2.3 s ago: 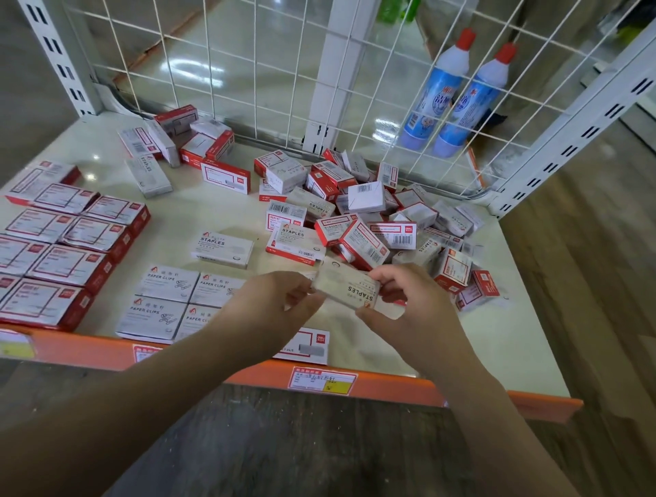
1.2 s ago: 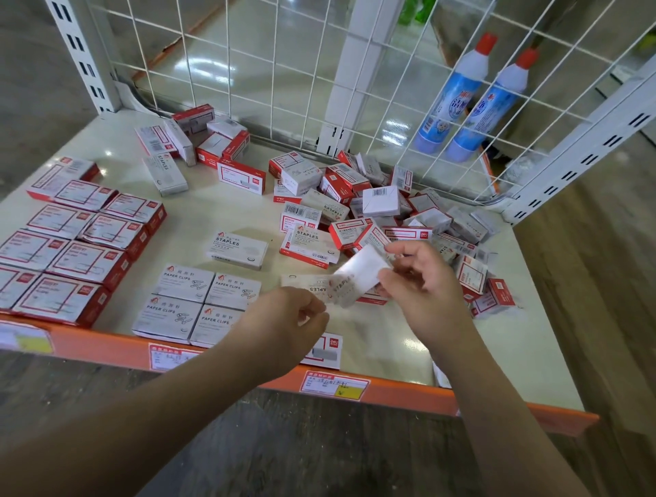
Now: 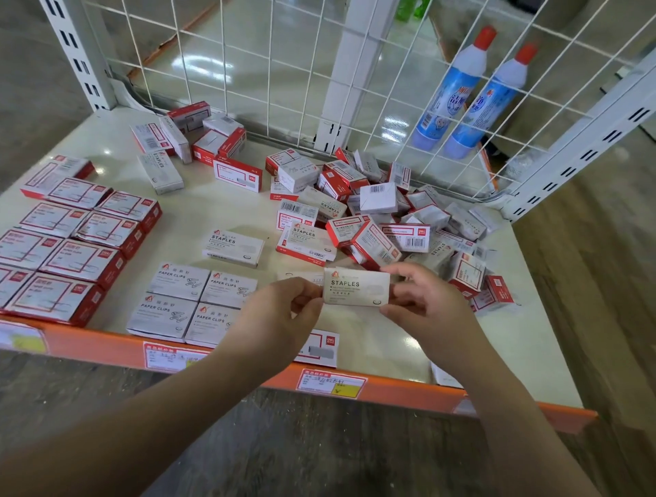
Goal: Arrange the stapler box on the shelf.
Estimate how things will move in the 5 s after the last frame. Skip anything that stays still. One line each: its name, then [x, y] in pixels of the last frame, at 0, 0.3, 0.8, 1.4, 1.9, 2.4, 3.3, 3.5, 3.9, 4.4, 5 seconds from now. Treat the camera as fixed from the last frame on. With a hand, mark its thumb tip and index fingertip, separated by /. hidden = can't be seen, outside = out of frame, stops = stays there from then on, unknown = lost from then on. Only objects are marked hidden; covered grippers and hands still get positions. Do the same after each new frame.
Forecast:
white staples box: [356, 287] [413, 309] [500, 351] [515, 376] [513, 377] [515, 380] [509, 381] stops
red and white paper clip box: [491, 293] [491, 293] [491, 293] [491, 293] [491, 293] [491, 293] [506, 305] [489, 317] [380, 315] [320, 288] [312, 298]
left hand: [322, 291]/[330, 288] [371, 319]/[375, 302] [452, 397]/[482, 352] [464, 392]/[476, 361] [463, 393]/[477, 360] [458, 386]/[478, 350] [409, 339]/[416, 329] [397, 338]/[404, 327] [356, 318]/[362, 287] [304, 293]/[306, 292] [293, 277]/[293, 235]
right hand: [376, 305]/[377, 272] [431, 329]/[427, 296] [520, 376]/[518, 340] [535, 395]/[526, 364] [503, 372]/[491, 355] [503, 366]/[495, 351] [502, 310]/[515, 281] [482, 328]/[498, 295] [384, 322]/[372, 280] [334, 309]/[323, 271] [325, 308]/[323, 296]

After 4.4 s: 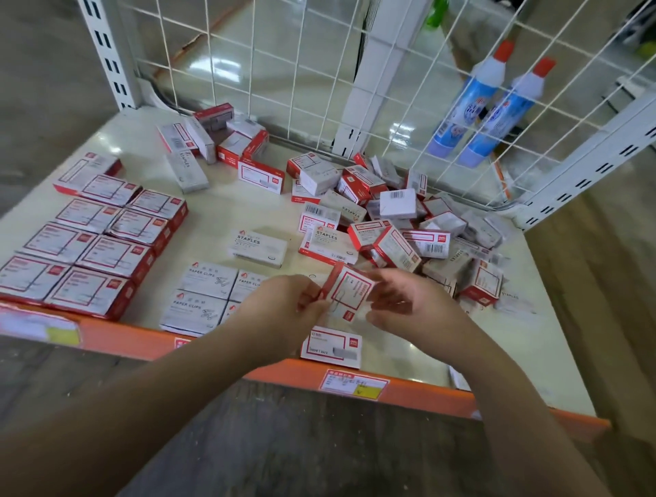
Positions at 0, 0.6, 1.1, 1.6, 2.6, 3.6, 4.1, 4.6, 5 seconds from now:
red and white paper clip box: [347, 291] [340, 300] [344, 293] [335, 284] [283, 239] [175, 174] [173, 173] [156, 174] [154, 176]
left hand: [333, 295]/[333, 294] [324, 279]/[323, 238] [321, 296]/[330, 270] [311, 281]/[317, 247] [232, 256]/[242, 220] [141, 196]/[155, 180] [141, 196]/[152, 197] [133, 201]/[151, 206] [137, 212]/[148, 216]
right hand: [362, 311]/[351, 274] [352, 310]/[351, 298] [364, 276]/[359, 270] [340, 308]/[346, 272] [285, 259]/[294, 233] [170, 174]/[189, 158] [169, 171]/[181, 157] [156, 174]/[158, 165] [157, 164]/[163, 155]

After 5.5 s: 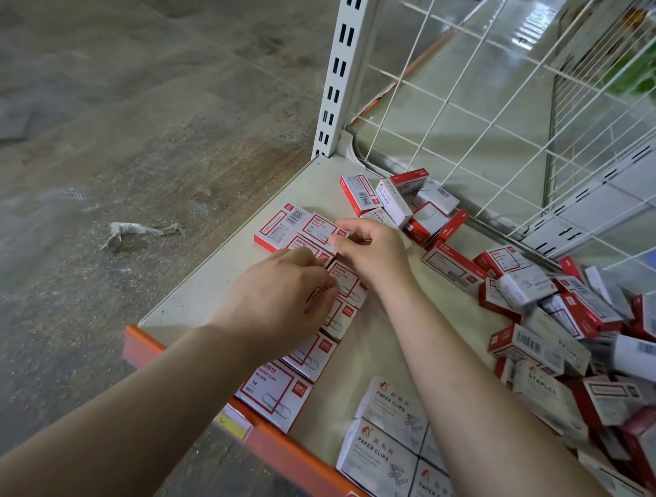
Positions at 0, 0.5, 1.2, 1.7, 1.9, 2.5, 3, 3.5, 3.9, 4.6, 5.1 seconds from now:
red and white staples box: [283, 226] [283, 226] [282, 226] [285, 223] [284, 219] [276, 215] [273, 216] [366, 316] [404, 340] [393, 341] [408, 337]
left hand: [336, 292]/[335, 297] [346, 287]/[345, 286] [263, 236]/[264, 228] [276, 228]/[259, 221] [271, 219]/[257, 207] [274, 224]/[260, 221] [279, 227]/[260, 236] [360, 339]/[344, 314] [391, 346]/[385, 295] [357, 322]/[364, 339] [361, 319]/[379, 315]
right hand: [332, 232]/[334, 217] [331, 230]/[334, 216] [322, 238]/[327, 213] [311, 238]/[321, 213] [311, 238]/[321, 212] [319, 237]/[328, 209] [335, 237]/[342, 210] [400, 294]/[384, 315] [433, 324]/[433, 317] [412, 379]/[427, 322] [437, 356]/[424, 333]

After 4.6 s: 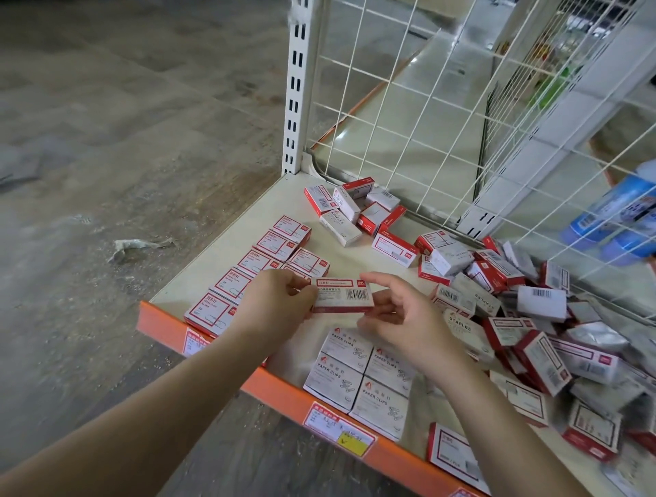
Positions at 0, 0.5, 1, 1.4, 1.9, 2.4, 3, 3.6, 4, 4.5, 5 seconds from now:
red and white staples box: [341, 295] [350, 290] [349, 305] [356, 306] [365, 310] [456, 347] [561, 471] [538, 491] [536, 496] stops
left hand: [313, 282]/[318, 292] [313, 276]/[328, 275] [321, 290]/[328, 287] [332, 308]/[332, 290] [339, 311]/[339, 287] [394, 335]/[402, 309] [505, 441]/[503, 422] [512, 455]/[509, 441] [510, 455]/[512, 434] [514, 456]/[519, 435] [496, 431]/[502, 410]
right hand: [354, 319]/[358, 273] [367, 296]/[357, 281] [364, 301]/[356, 285] [364, 323]/[365, 288] [370, 327]/[378, 298] [464, 375]/[470, 332] outside/[582, 459] outside/[541, 455] [531, 481]/[521, 454] [529, 452]/[520, 441] [523, 412]/[516, 388]

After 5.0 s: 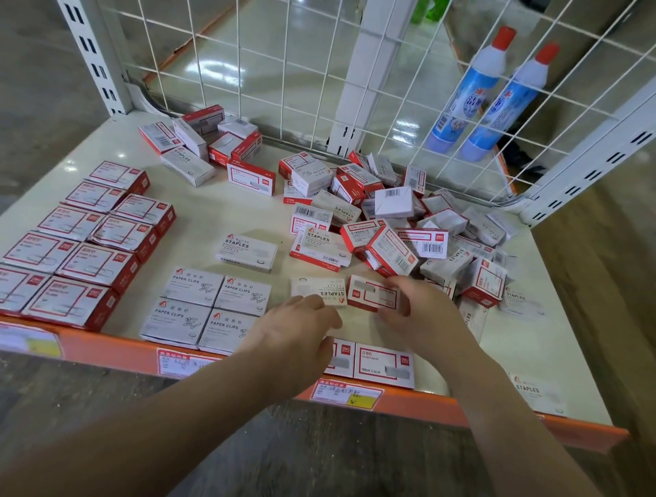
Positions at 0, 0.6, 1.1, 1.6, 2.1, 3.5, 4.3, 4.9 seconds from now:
red and white staples box: [373, 295] [378, 292] [343, 297] [333, 312] [346, 262] [329, 281] [322, 315] [321, 315]
left hand: [344, 322]/[354, 304] [331, 298]/[339, 280] [320, 283]/[323, 280] [320, 286]/[324, 278] [332, 301]/[334, 285] [308, 283]/[310, 265] [313, 300]/[315, 290] [312, 298]/[320, 284]
right hand: [378, 301]/[374, 283] [380, 308]/[387, 290] [347, 316]/[354, 280] [338, 297]/[329, 287] [357, 262]/[362, 216] [356, 303]/[353, 265] [347, 323]/[342, 294] [345, 313]/[338, 291]

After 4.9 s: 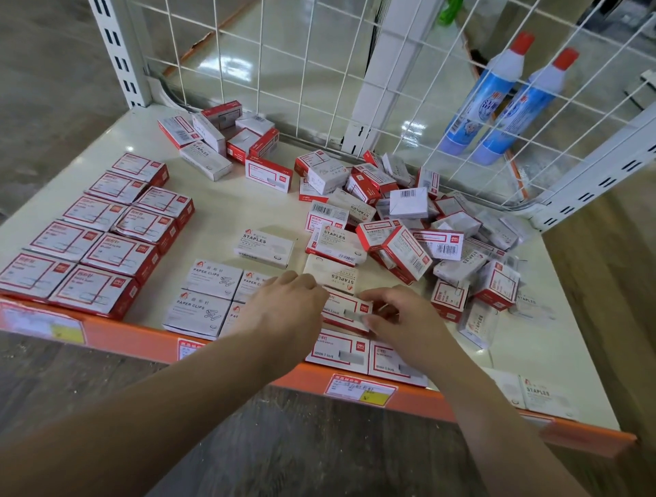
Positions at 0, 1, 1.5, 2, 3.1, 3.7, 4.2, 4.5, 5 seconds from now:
red and white staples box: [344, 310] [347, 316] [349, 317] [366, 316] stops
red and white staples box: [406, 253] [406, 253] [406, 253] [409, 252] [364, 294] [351, 287] [371, 286] [387, 284] [401, 300]
left hand: [330, 295]/[336, 280] [334, 301]/[340, 278] [339, 300]/[344, 277] [367, 308]/[370, 296] [349, 292]/[357, 264] [336, 264]/[336, 275] [344, 280]/[339, 254] [353, 295]/[361, 269] [373, 309]/[378, 276]
right hand: [360, 310]/[353, 288] [362, 314]/[350, 293] [367, 306]/[356, 291] [408, 271]/[419, 247] [372, 310]/[375, 282] [361, 316]/[369, 258] [379, 305]/[376, 268] [395, 305]/[391, 268] [408, 320]/[403, 289]

